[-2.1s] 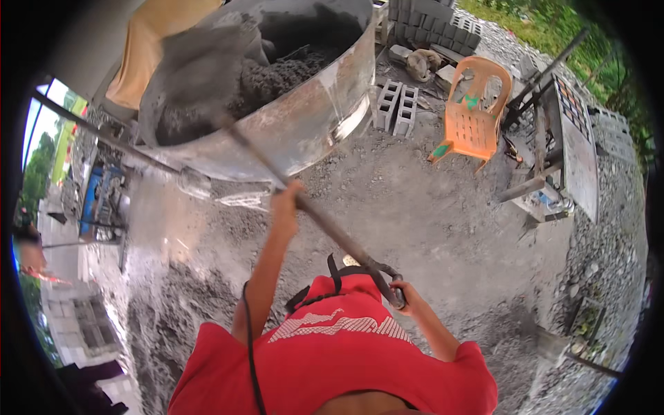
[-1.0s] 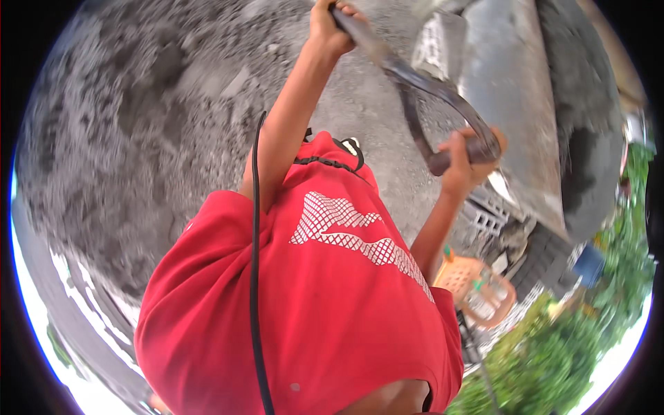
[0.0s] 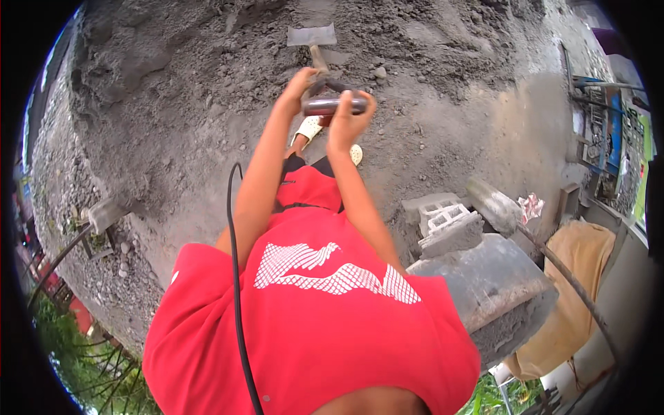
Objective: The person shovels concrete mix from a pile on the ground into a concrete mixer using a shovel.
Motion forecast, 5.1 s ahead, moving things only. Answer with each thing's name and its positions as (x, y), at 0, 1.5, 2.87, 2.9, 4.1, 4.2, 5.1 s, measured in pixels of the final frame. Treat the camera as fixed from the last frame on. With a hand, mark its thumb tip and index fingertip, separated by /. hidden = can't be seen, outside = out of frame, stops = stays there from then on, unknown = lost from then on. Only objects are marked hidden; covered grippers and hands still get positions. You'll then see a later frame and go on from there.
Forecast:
metal shovel with D-handle: (321, 66) (256, 53) (299, 95) (302, 97) (312, 150) (310, 151) (259, 105)
left hand: (314, 69)/(324, 78) (233, 81)/(236, 76) (290, 136)/(292, 136) (292, 133)/(293, 133) (313, 145)/(311, 149) (314, 145)/(311, 150) (234, 129)/(234, 123)
right hand: (349, 93)/(361, 93) (245, 103)/(251, 96) (298, 162)/(297, 158) (297, 164)/(298, 160) (302, 228)/(305, 228) (298, 228)/(299, 225) (248, 148)/(249, 139)

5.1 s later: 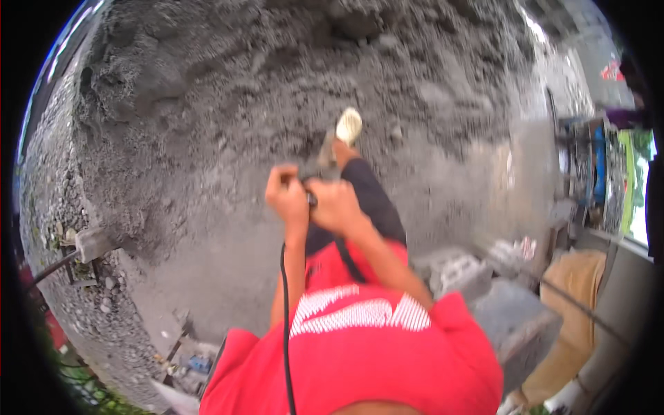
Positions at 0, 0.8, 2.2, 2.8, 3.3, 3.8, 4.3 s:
metal shovel with D-handle: (326, 154) (319, 160) (362, 221) (356, 198) (341, 220) (383, 286) (447, 364)
left hand: (291, 178)/(292, 170) (288, 195)/(288, 187) (357, 219)/(356, 222) (355, 193)/(352, 196) (331, 201)/(328, 202) (390, 249)/(385, 248) (436, 377)/(437, 376)
right hand: (309, 202)/(311, 191) (301, 221)/(306, 214) (371, 300)/(369, 298) (389, 299)/(412, 294) (348, 310)/(353, 314) (331, 349)/(332, 353) (331, 356)/(328, 354)

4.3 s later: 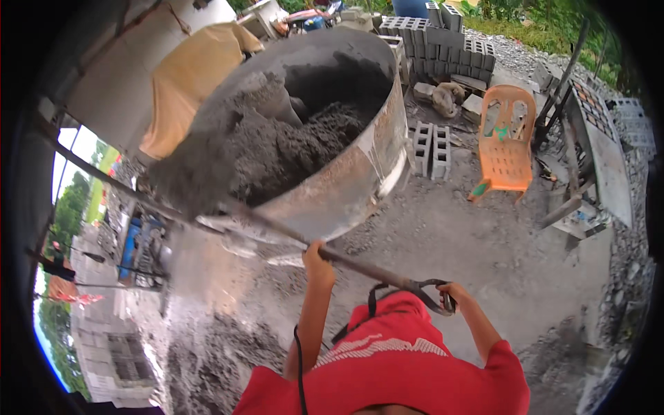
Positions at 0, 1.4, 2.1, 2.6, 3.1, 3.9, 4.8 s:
metal shovel with D-handle: (311, 247) (317, 382) outside outside outside outside outside
left hand: (326, 247)/(325, 245) (320, 376)/(323, 379) (316, 404)/(318, 405) outside outside/(385, 410) outside outside
right hand: (439, 291)/(441, 291) (320, 340)/(318, 337) (289, 411)/outside outside outside outside outside

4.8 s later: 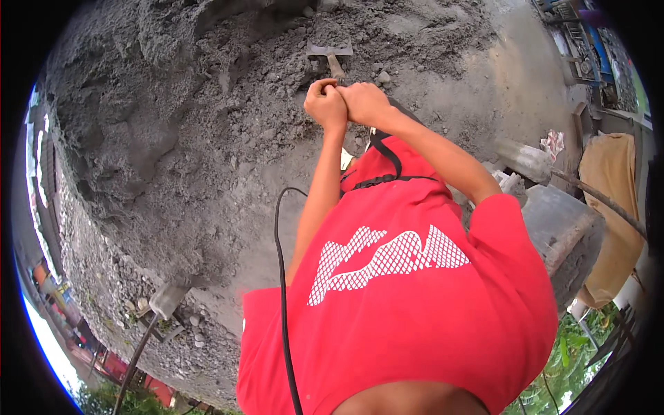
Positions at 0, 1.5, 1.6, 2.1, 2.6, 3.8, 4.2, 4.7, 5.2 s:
metal shovel with D-handle: (335, 70) (319, 58) (327, 73) (338, 104) (377, 129) (383, 180) (420, 205) (505, 277) (467, 324)
left hand: (326, 88)/(332, 83) (303, 82)/(302, 79) (313, 106)/(311, 103) (338, 168)/(337, 161) (370, 139)/(371, 144) (385, 177)/(383, 180) (415, 183)/(411, 184) (502, 298)/(499, 298) (457, 340)/(456, 337)
right hand: (343, 102)/(343, 96) (318, 99)/(325, 97) (326, 125)/(332, 121) (348, 179)/(348, 176) (383, 188)/(383, 187) (399, 269)/(400, 272) (404, 283)/(405, 283) (413, 315)/(411, 313) (373, 327)/(371, 325)

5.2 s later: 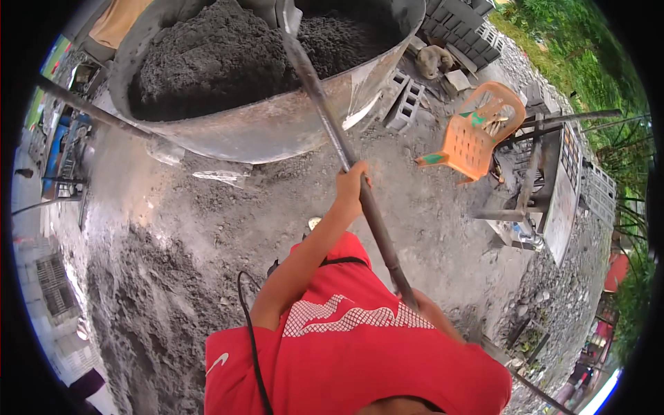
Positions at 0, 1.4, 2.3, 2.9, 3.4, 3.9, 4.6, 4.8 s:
metal shovel with D-handle: (340, 145) (252, 408) (258, 407) (257, 389) (256, 380) (222, 347) (205, 325) (223, 324)
left hand: (365, 167)/(362, 171) (256, 390)/(257, 389) (275, 404)/(275, 407) (267, 379)/(268, 380) (260, 371)/(267, 369) (209, 337)/(216, 331) (217, 330)/(218, 329) (231, 327)/(232, 325)
right hand: (400, 294)/(398, 296) outside (272, 397)/(270, 396) (266, 374)/(263, 372) (259, 360)/(261, 355) (177, 319)/(176, 318) (150, 293)/(149, 290) (152, 297)/(151, 294)

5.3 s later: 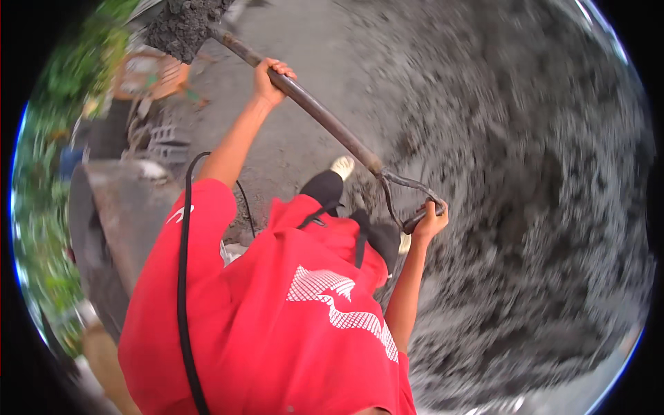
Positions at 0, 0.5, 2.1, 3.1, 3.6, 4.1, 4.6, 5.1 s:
metal shovel with D-handle: (290, 89) (70, 208) (444, 283) (349, 83) (62, 154) (96, 201) (381, 198) (460, 316)
left hand: (277, 62)/(271, 69) (73, 216)/(77, 209) (453, 286)/(451, 291) (355, 79)/(351, 83) (65, 161)/(69, 154) (87, 204)/(89, 198) (362, 173)/(359, 177) (469, 306)/(469, 310)
right hand: (432, 199)/(432, 199) (97, 168)/(74, 167) (471, 376)/(468, 377) (448, 198)/(450, 195) (162, 119)/(150, 105) (215, 188)/(199, 178) (473, 311)/(480, 308) outside

